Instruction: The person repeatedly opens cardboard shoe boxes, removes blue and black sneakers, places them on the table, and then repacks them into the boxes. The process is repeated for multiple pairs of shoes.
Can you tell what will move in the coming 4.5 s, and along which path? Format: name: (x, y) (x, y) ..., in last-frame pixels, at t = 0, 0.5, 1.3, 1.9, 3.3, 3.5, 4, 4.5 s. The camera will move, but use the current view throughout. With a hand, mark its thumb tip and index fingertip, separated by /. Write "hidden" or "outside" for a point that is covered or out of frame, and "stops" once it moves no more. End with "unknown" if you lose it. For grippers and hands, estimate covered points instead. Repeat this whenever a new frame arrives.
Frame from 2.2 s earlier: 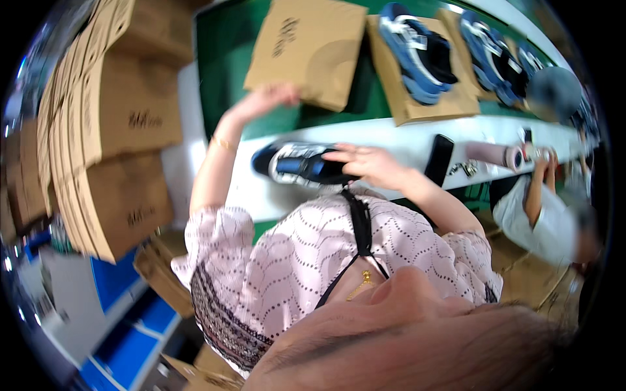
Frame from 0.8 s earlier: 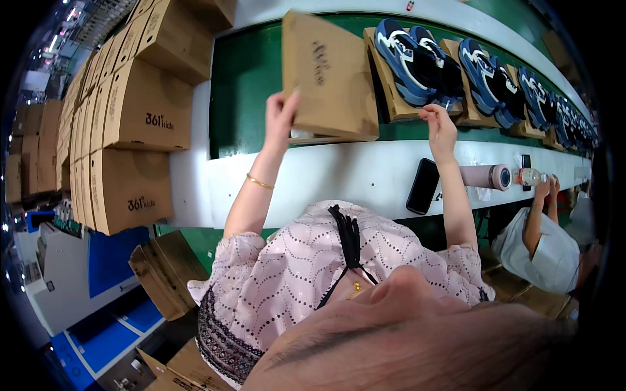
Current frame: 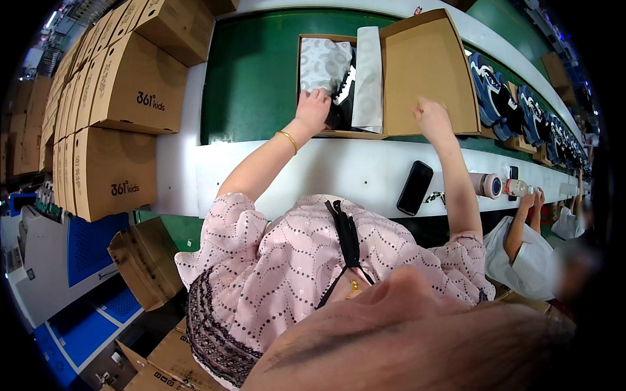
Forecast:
brown 361 kids shoe box: (139, 86) (139, 86) (139, 86) (139, 86) (139, 86) (139, 86) (133, 98) (149, 79)
blue and black sneaker: (344, 90) (365, 81) (393, 75) (442, 91) (383, 73) (399, 72) stops
blue and black sneaker: hidden hidden hidden (341, 75) (323, 171) (323, 171) (350, 124) (487, 75)
patterned tissue paper: (326, 68) (332, 70) (340, 71) (295, 52) hidden hidden hidden hidden
thin metal tool: (421, 109) hidden hidden (484, 132) (404, 115) (404, 120) hidden hidden
left hand: (325, 127)/(325, 99) (388, 101)/(401, 88) (332, 101)/(334, 93) (346, 107)/(325, 78) (289, 103)/(286, 90) (266, 123)/(264, 111) (123, 107)/(103, 113) (136, 102)/(114, 115)
right hand: (416, 110)/(420, 107) (354, 131)/(349, 129) (401, 66)/(420, 60) (470, 96)/(481, 95) (400, 101)/(409, 91) (385, 135)/(385, 124) (405, 145)/(420, 128) (487, 107)/(496, 113)

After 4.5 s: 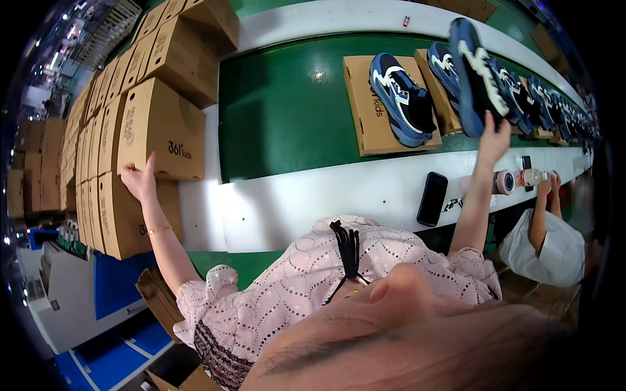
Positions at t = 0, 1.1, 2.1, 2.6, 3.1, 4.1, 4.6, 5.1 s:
brown 361 kids shoe box: (161, 132) (270, 93) (297, 115) (334, 106) (357, 107) (363, 105) stops
blue and black sneaker: (476, 78) (422, 86) stops
blue and black sneaker: hidden hidden hidden (290, 121) (290, 121) (334, 103) (371, 102) (389, 112)
patterned tissue paper: hidden hidden hidden (291, 120) (310, 117) (309, 105) (313, 100) (322, 93)
thin metal tool: hidden hidden hidden (387, 110) (401, 119) (358, 100) (419, 107) (436, 117)
left hand: (152, 153)/(133, 165) (265, 125)/(239, 110) (275, 146)/(264, 147) (410, 154)/(414, 140) (335, 146)/(330, 139) (329, 149)/(315, 118) (298, 134)/(302, 146) (331, 132)/(317, 114)
right hand: (484, 111)/(494, 114) (462, 138)/(467, 139) (381, 153)/(384, 150) (372, 99)/(372, 103) (394, 117)/(399, 118) (349, 117)/(348, 98) (393, 99)/(401, 87) (409, 104)/(419, 100)

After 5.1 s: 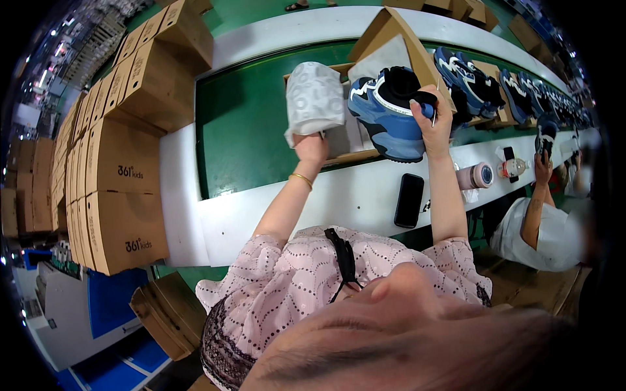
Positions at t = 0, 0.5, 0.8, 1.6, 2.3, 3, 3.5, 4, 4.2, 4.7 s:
brown 361 kids shoe box: (357, 103) (357, 103) (357, 103) (355, 102) (336, 109) stops
brown 361 kids shoe box: (156, 86) (156, 86) (156, 86) (156, 86) (158, 94) (237, 115) (226, 108) (241, 119) (272, 106) (271, 108)
blue and black sneaker: (391, 112) (414, 108) (426, 109) (475, 95) (351, 95) stops
blue and black sneaker: (315, 132) (331, 128) (341, 126) (333, 197) (335, 195) (334, 197) (451, 115) (394, 93) stops
patterned tissue paper: (315, 98) (322, 102) (322, 102) (344, 111) hidden hidden hidden hidden hidden hidden
left hand: (324, 137)/(309, 121) (332, 131)/(317, 115) (317, 153)/(327, 149) (339, 144)/(343, 134) (153, 80)/(138, 85) (190, 98)/(183, 107) (178, 81)/(178, 85) (242, 91)/(230, 94) (306, 98)/(294, 87) (250, 127)/(260, 123)
right hand: (407, 104)/(417, 100) (414, 103)/(424, 100) (448, 107)/(453, 104) (522, 126)/(504, 110) (360, 199)/(358, 176) (357, 205)/(367, 185) (468, 154)/(469, 153) (388, 97)/(395, 82) (321, 123)/(331, 93) (292, 164)/(304, 133)

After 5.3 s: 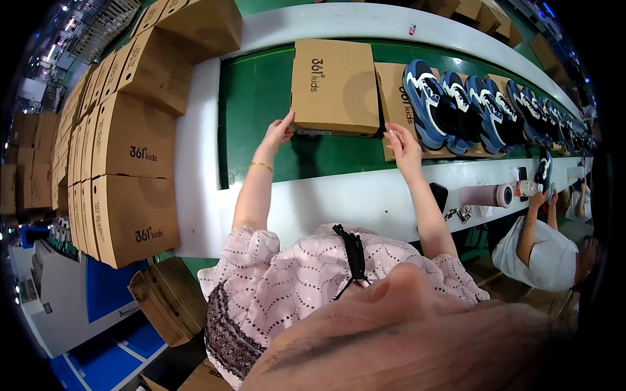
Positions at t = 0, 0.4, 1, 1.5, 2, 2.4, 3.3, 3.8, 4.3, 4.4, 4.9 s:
brown 361 kids shoe box: (335, 86) (341, 83) (379, 104) (377, 112) (380, 111) (390, 114) stops
blue and black sneaker: hidden (329, 123) (329, 123) (329, 123) (342, 130) (367, 117) (405, 119) (450, 130) (465, 134) (465, 132) (463, 128)
blue and black sneaker: hidden hidden hidden hidden hidden hidden (340, 151) (343, 132) (343, 120) (342, 118) (347, 202)
patterned tissue paper: hidden (333, 113) (333, 113) (333, 113) (333, 113) (333, 108) (333, 110) (343, 105) (365, 93) stops
thin metal tool: hidden hidden (414, 109) (420, 128) hidden hidden hidden (435, 112) (445, 127) (446, 130) hidden
left hand: (289, 110)/(287, 123) (387, 107)/(376, 94) (357, 159)/(346, 156) (347, 162)/(333, 147) (358, 166)/(351, 164) (326, 157)/(327, 137) (294, 132)/(290, 134) (350, 152)/(336, 129) (351, 146)/(323, 120) (348, 139)/(319, 116) (317, 194)/(326, 167)
right hand: (392, 132)/(389, 124) (476, 122)/(429, 90) (403, 106)/(409, 113) (408, 125)/(413, 127) (352, 157)/(349, 154) (364, 146)/(362, 140) (422, 106)/(426, 98) (408, 109)/(419, 100) (422, 108)/(435, 101) (424, 105)/(437, 98) (510, 134)/(511, 123)

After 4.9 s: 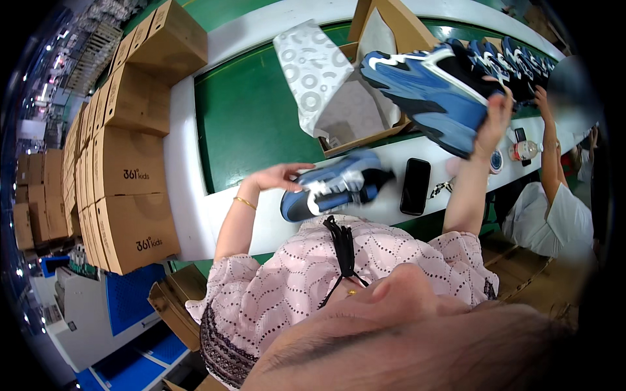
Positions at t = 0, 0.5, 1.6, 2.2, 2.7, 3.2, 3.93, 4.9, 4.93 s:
brown 361 kids shoe box: (171, 44) (171, 44) (171, 44) (124, 103) (254, 89) (284, 104) (281, 99) (234, 91) (229, 88)
blue and black sneaker: (435, 96) (491, 59) (393, 81) stops
blue and black sneaker: (335, 188) (334, 189) (327, 198) (498, 101) (445, 87) (423, 85) stops
patterned tissue paper: (315, 76) (338, 93) hidden hidden hidden hidden hidden hidden hidden
left hand: (300, 187)/(307, 156) (360, 131)/(346, 110) (196, 123)/(184, 116) (108, 94)/(94, 98) (230, 105)/(212, 100) (211, 78)/(205, 66) (256, 138)/(244, 122) (189, 138)/(185, 126) (194, 139)/(189, 122)
right hand: (496, 94)/(495, 82) (550, 120)/(540, 99) (371, 174)/(352, 157) (507, 155)/(514, 147) (474, 113)/(478, 109) (364, 128)/(364, 110) (328, 101)/(329, 85) (358, 64)/(343, 59) (378, 60)/(359, 54)

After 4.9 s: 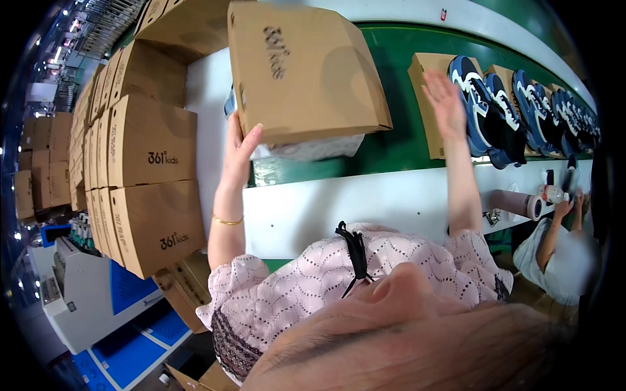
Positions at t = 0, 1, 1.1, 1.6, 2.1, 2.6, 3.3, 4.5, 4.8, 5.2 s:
brown 361 kids shoe box: (305, 76) (440, 101) (443, 100) (442, 115) (442, 115) (442, 115) (442, 115) (442, 115) (442, 115) (439, 103)
blue and black sneaker: hidden hidden hidden hidden (397, 91) (395, 95) (473, 112) (492, 126) (501, 153) (515, 152)
blue and black sneaker: hidden hidden hidden hidden hidden hidden (386, 76) (376, 197) (367, 191) (367, 191)
patterned tissue paper: (313, 149) (313, 149) (351, 124) (376, 99) (435, 75) (425, 63) (395, 69) (404, 81) (432, 78) (385, 88)
thin metal tool: hidden (460, 107) (465, 106) (481, 131) hidden hidden hidden hidden hidden hidden
left hand: (256, 125)/(248, 104) (418, 165)/(427, 146) (416, 157)/(424, 132) (353, 105)/(329, 111) (432, 169)/(442, 157) (377, 129)/(371, 94) (352, 91)/(345, 102) (329, 199)/(346, 169) (416, 115)/(417, 85) (413, 151)/(404, 141)
right hand: (456, 82)/(436, 70) (449, 105)/(454, 108) (453, 103)/(458, 106) (458, 113)/(453, 97) (456, 101)/(456, 83) (387, 82)/(408, 60) (488, 117)/(505, 90) (527, 128)/(525, 97) (561, 140)/(555, 115) (551, 137)/(536, 112)

